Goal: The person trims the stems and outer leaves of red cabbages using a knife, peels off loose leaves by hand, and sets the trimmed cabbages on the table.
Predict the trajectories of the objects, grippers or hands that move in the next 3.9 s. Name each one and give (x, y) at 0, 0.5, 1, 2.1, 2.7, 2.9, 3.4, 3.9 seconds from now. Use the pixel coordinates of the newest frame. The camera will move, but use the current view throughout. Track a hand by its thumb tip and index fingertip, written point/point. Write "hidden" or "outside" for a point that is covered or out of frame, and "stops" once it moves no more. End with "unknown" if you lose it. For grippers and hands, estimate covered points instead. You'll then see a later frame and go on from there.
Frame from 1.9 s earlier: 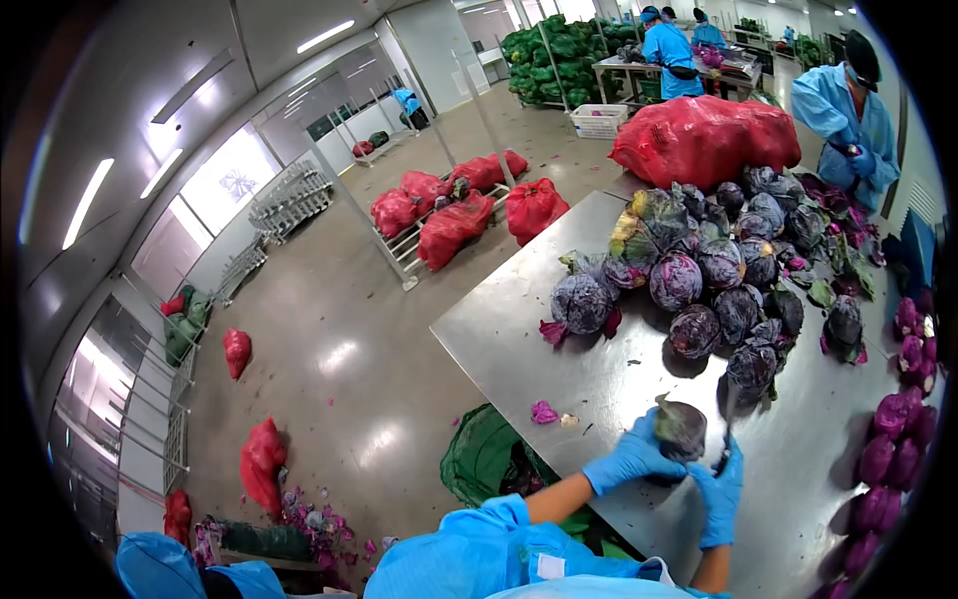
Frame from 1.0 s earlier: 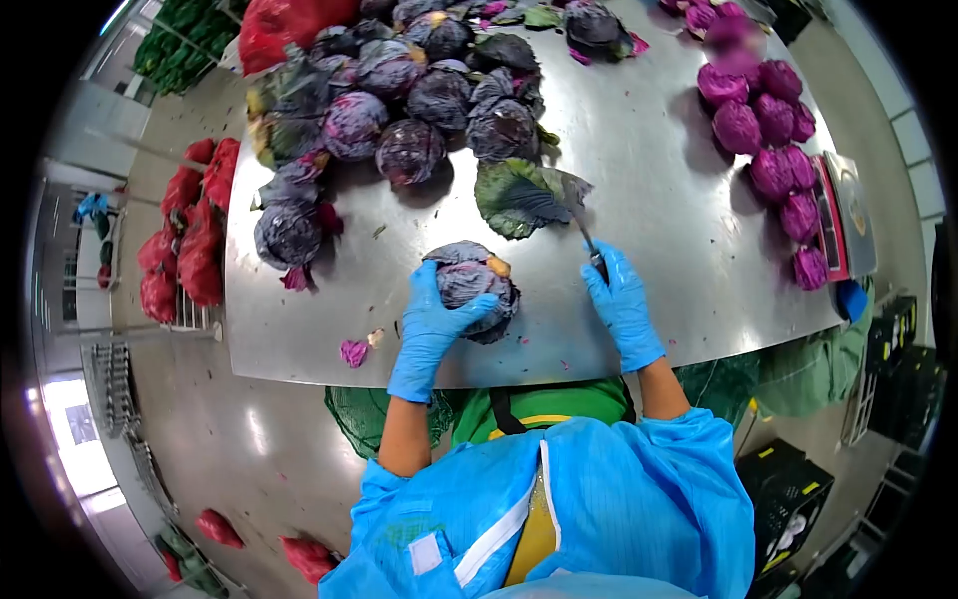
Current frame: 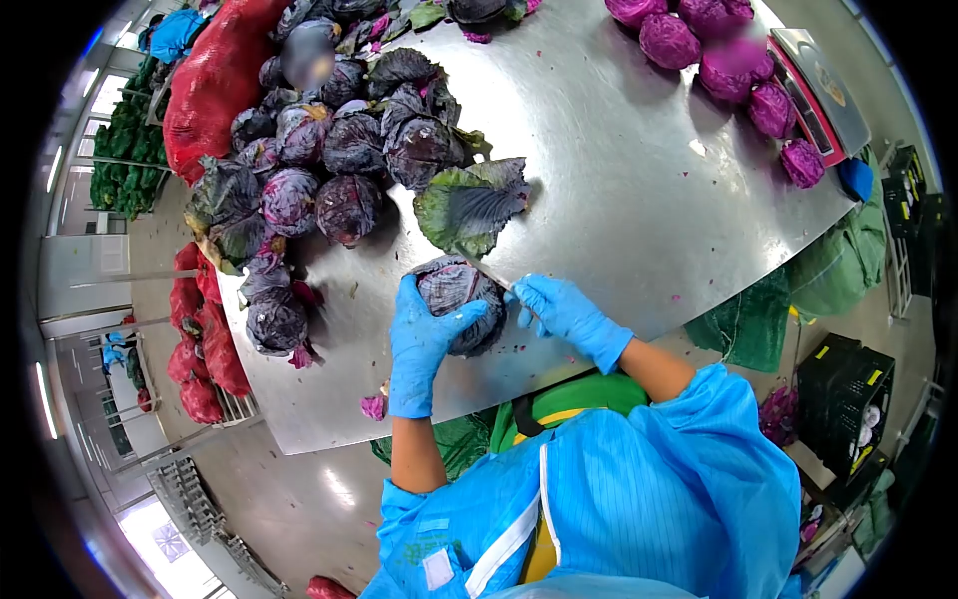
red cabbage: (458, 305) (456, 303) (459, 307) (431, 341) (460, 353) (468, 351) (450, 367) (432, 361)
curved knife: (498, 280) (494, 280) (485, 265) (436, 289) (451, 306) (456, 312) (444, 313) (432, 315)
cabbage stem end: hidden hidden (475, 258) (413, 223) stops
cupped purple leaf: hidden hidden hidden hidden hidden hidden (437, 350) (457, 327)
left hand: (481, 306)/(431, 276) (474, 301)/(429, 274) (482, 319)/(421, 281) (418, 380)/(363, 324) (494, 364)/(420, 335) (502, 358)/(421, 335) (483, 372)/(407, 352) (449, 387)/(396, 358)
right hand: (516, 293)/(512, 301) (515, 304)/(518, 299) (508, 284)/(508, 275) (456, 328)/(456, 302) (481, 347)/(473, 305) (488, 334)/(479, 301) (469, 347)/(465, 310) (453, 344)/(447, 319)

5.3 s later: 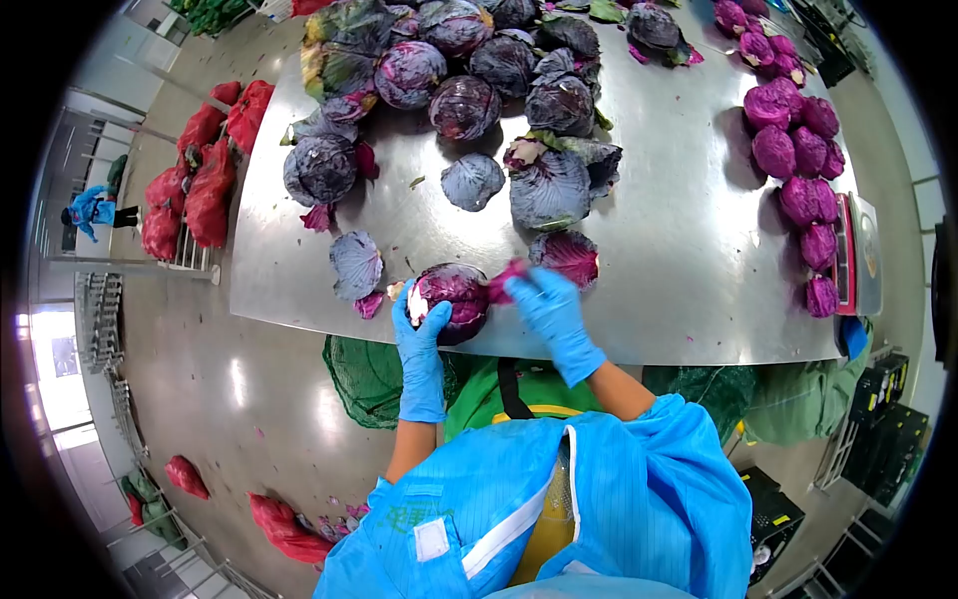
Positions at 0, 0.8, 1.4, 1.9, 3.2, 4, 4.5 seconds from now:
red cabbage: (449, 302) (490, 274) (504, 271) (452, 281) (498, 262) (472, 297) (501, 278)
curved knife: hidden (508, 249) (523, 219) hidden (503, 226) (498, 272) (513, 274)
narrow purple leaf strip: (507, 279) (613, 211) stops
small purple leaf scrap: hidden hidden hidden (513, 257) (692, 199) stops
left hand: (444, 307)/(412, 285) (513, 300)/(453, 239) (515, 309)/(474, 233) (467, 297)/(415, 255) (526, 285)/(466, 229) (483, 303)/(433, 259) (520, 309)/(468, 240)
right hand: (512, 279)/(513, 275) (521, 269)/(522, 242) (516, 229)/(523, 230) (531, 259)/(541, 264) (516, 244)/(523, 238) (501, 289)/(511, 277) (504, 286)/(526, 244)

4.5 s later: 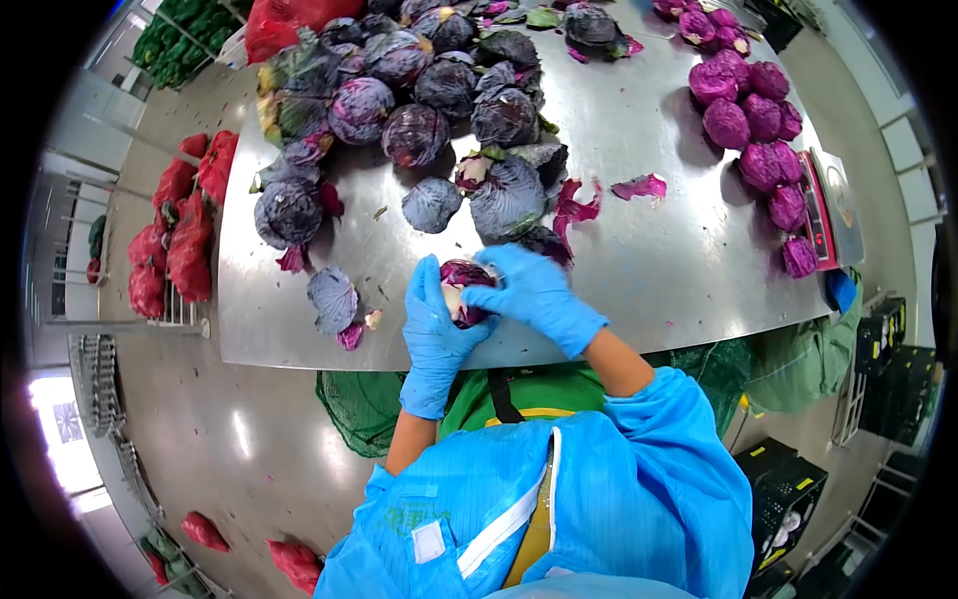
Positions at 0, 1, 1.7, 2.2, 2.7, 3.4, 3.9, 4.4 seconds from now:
red cabbage: (465, 292) (465, 291) (471, 281) (476, 277) (486, 286) (439, 319) (471, 292) (466, 285)
curved knife: (477, 287) (506, 288) (490, 276) (485, 265) (520, 233) (536, 267) (549, 293) (487, 272)
torn purple leaf: hidden hidden hidden hidden (497, 248) (578, 203) (595, 205) (595, 205)
left hand: (490, 319)/(430, 261) (486, 322)/(425, 258) (496, 308)/(433, 253) (506, 303)/(443, 250) (513, 312)/(447, 257) (447, 332)/(406, 286) (490, 314)/(436, 261) (480, 300)/(440, 253)
right hand: (468, 299)/(484, 255) (520, 304)/(521, 296) (502, 293)/(512, 292) (513, 288)/(515, 285) (517, 261)/(539, 253) (582, 202)/(602, 195) (547, 311)/(535, 310) (500, 288)/(511, 285)

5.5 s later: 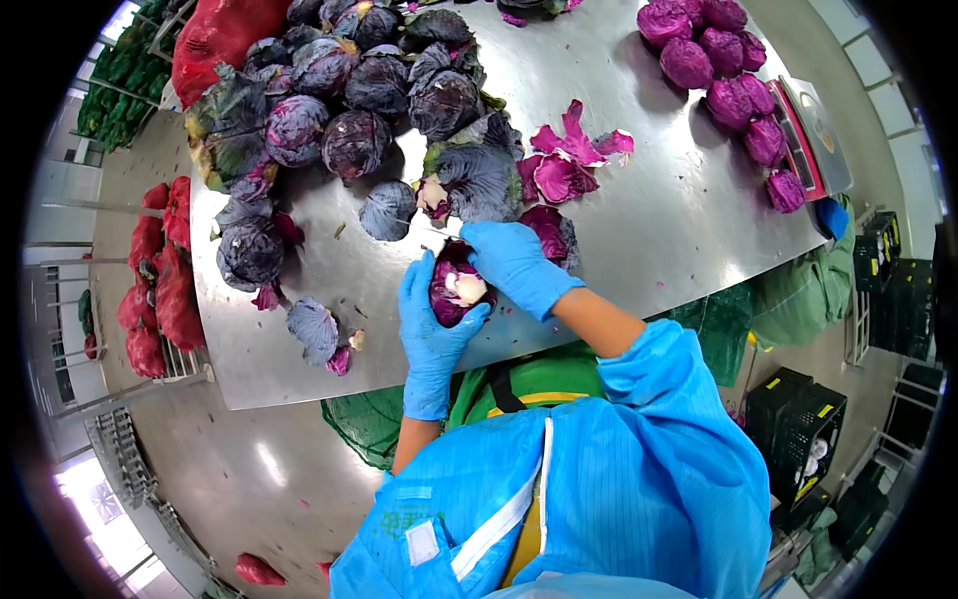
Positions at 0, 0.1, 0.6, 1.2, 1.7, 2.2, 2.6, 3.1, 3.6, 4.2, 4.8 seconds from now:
red cabbage: (460, 291) (449, 295) (417, 324) (431, 306) (438, 301) (438, 309) (448, 298) (407, 321) (430, 297) (430, 318) (429, 311)
curved knife: (454, 240) (438, 238) (439, 265) (441, 300) (436, 297) (442, 280) (446, 266) (445, 286) (444, 306) (480, 142) (459, 254)
curled magenta leaf: hidden (439, 255) (450, 220) stops
left hand: (482, 308)/(424, 257) (475, 312)/(415, 264) (425, 338)/(375, 305) (445, 315)/(397, 278) (455, 310)/(406, 277) (454, 330)/(403, 290) (483, 321)/(423, 272) (403, 351)/(371, 311) (429, 314)/(405, 290) (445, 351)/(401, 295) (446, 319)/(392, 290)
right hand: (471, 253)/(468, 242) (461, 248)/(456, 240) (449, 231)/(465, 191) (464, 305)/(444, 271) (468, 302)/(461, 268) (502, 257)/(500, 217) (460, 284)/(465, 258) (519, 197)/(535, 156) (453, 314)/(453, 256) (491, 170)/(497, 137) (486, 263)/(479, 243)

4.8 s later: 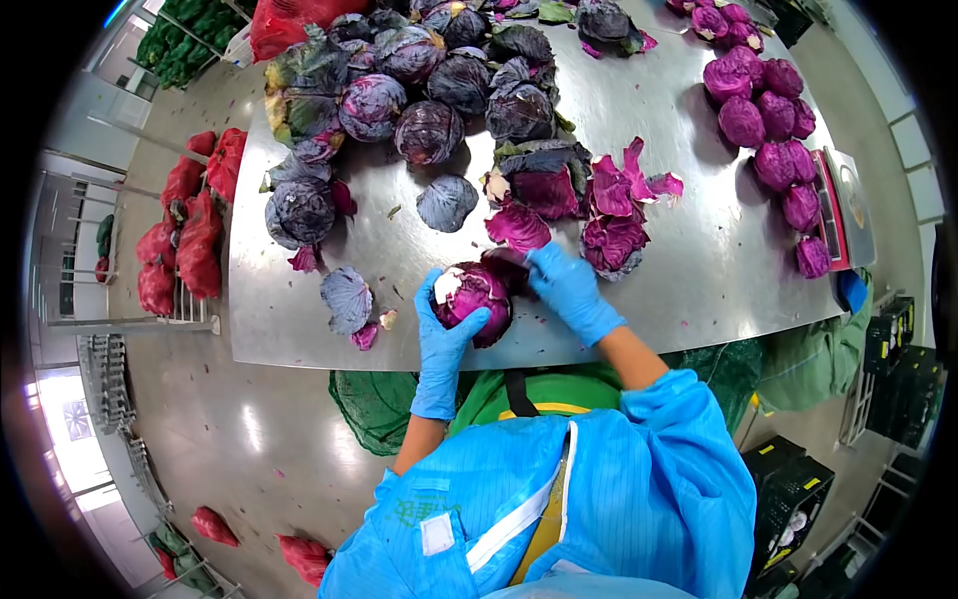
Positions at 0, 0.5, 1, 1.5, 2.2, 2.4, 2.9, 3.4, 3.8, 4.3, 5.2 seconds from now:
red cabbage: (472, 302) (482, 295) (478, 292) (477, 289) (479, 285) (490, 294) (479, 295) (479, 288) (477, 291) (468, 310) (469, 316)
curved knife: (510, 256) (515, 269) (488, 284) (484, 279) (491, 271) (538, 225) (509, 258) (491, 279) (487, 275) (520, 241) (515, 272)
left hand: (487, 313)/(438, 276) (510, 325)/(447, 267) (507, 322)/(444, 269) (508, 314)/(447, 264) (512, 304)/(448, 265) (521, 318)/(451, 275) (506, 320)/(440, 275) (510, 309)/(443, 264) (509, 306)/(440, 271) (497, 337)/(421, 296) (445, 336)/(454, 291)
right hand: (533, 269)/(531, 250) (524, 300)/(530, 296) (505, 303)/(516, 301) (503, 301)/(516, 298) (516, 287)/(519, 284) (538, 247)/(550, 253) (522, 288)/(522, 282) (508, 297)/(519, 295) (517, 278)/(521, 277) (501, 277)/(514, 271) (499, 315)/(498, 281)

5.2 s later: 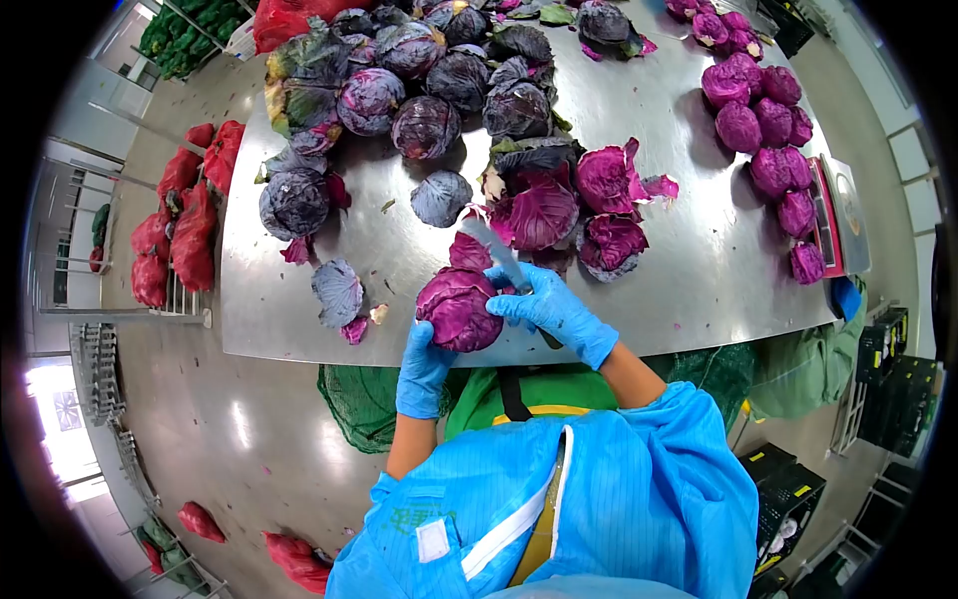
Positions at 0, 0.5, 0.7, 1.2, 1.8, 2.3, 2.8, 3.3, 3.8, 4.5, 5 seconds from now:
red cabbage: (460, 310) (476, 311) (480, 313) (461, 281) (423, 304) (456, 274) (463, 290) (469, 302) (489, 303) (496, 287) (500, 280)
curved knife: (507, 267) (523, 272) (519, 273) (640, 137) (469, 275) (527, 246) (515, 227) (490, 281) (493, 266) (555, 240) (555, 240)
left hand: (434, 330)/(445, 285) (460, 331)/(458, 280) (467, 329)/(467, 280) (486, 302)/(439, 254) (439, 338)/(387, 283) (453, 300)/(406, 252) (484, 308)/(435, 253) (488, 313)/(439, 276) (506, 322)/(459, 271) (492, 327)/(458, 257) (477, 287)/(463, 260)
right hand: (490, 309)/(490, 276) (509, 307)/(505, 272) (521, 294)/(514, 270) (626, 159)/(639, 137) (451, 309)/(452, 269) (503, 255)/(489, 260) (510, 261)/(516, 239) (527, 306)/(512, 275) (519, 283)/(517, 272) (514, 304)/(495, 239) (490, 324)/(523, 228)

